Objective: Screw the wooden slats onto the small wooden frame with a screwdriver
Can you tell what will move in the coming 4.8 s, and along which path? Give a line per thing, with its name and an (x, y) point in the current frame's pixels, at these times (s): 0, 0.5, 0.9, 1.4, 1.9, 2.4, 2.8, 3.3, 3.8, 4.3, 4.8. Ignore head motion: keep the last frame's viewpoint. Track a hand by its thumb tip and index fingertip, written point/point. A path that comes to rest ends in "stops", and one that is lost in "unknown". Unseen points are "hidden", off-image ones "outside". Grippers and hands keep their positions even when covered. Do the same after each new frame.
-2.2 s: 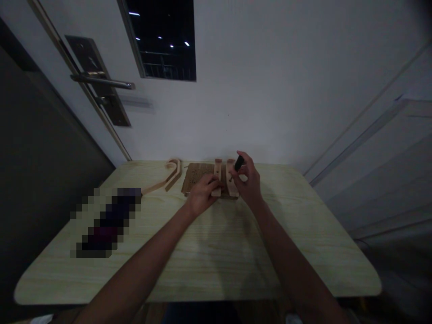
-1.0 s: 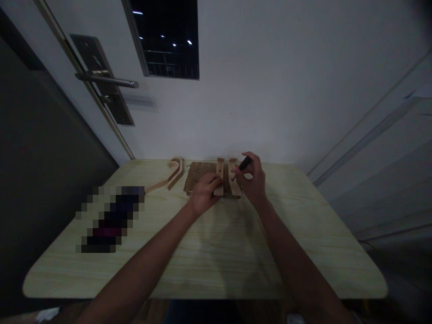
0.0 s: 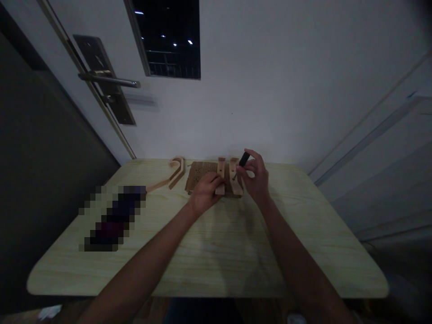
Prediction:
right hand: (239, 167)/(245, 151) (237, 170)/(244, 150) (237, 169)/(245, 151) (238, 168)/(245, 150) (238, 170)/(245, 149) (231, 173)/(240, 150) (232, 172)/(241, 150) (238, 167)/(240, 150) (238, 169)/(239, 151) (235, 167)/(240, 152) (240, 167)/(240, 151)

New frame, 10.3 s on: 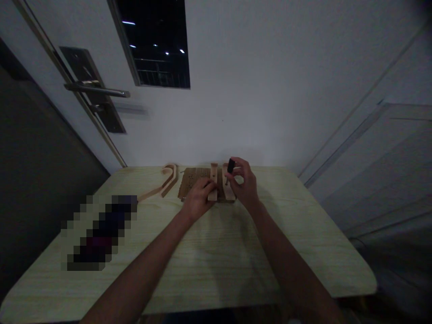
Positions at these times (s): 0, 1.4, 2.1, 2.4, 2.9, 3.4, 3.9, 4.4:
left hand: (215, 196)/(219, 190) (216, 195)/(220, 190) (212, 198)/(215, 192) stops

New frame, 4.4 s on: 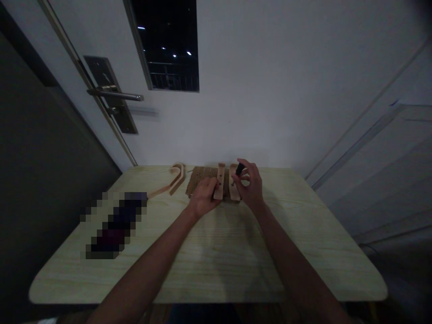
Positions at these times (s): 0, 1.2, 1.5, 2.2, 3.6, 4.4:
left hand: (220, 194)/(218, 192) (221, 193)/(219, 191) (223, 193)/(218, 192) (222, 194)/(218, 191) (228, 201)/(217, 191) (224, 195)/(217, 191)

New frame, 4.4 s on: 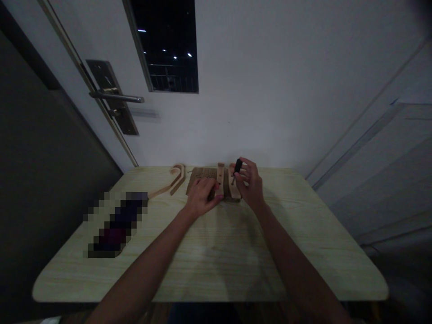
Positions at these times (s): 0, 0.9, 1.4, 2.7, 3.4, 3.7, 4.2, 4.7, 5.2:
black-handled screwdriver: (238, 168) (240, 164) (215, 162) (205, 167) (205, 158) (201, 158) (206, 157) (203, 163) (202, 166)
curved wooden slat: (181, 180) (181, 180) (181, 180) (181, 177) (203, 182) (196, 183) (202, 184) (203, 191) (202, 191)
left hand: (224, 195)/(217, 191) (208, 180)/(210, 183) (209, 190)/(208, 183) (174, 188)/(177, 186) (192, 195)/(196, 189) (195, 193)/(196, 181) (203, 205)/(196, 185) (189, 193)/(197, 183) (201, 192)/(203, 181)
right hand: (236, 175)/(240, 160) (233, 171)/(243, 153) (209, 170)/(214, 152) (209, 170)/(207, 167) (204, 163)/(202, 157) (197, 161)/(196, 158) (202, 160)/(202, 159) (200, 169)/(198, 166) (198, 170)/(196, 168)

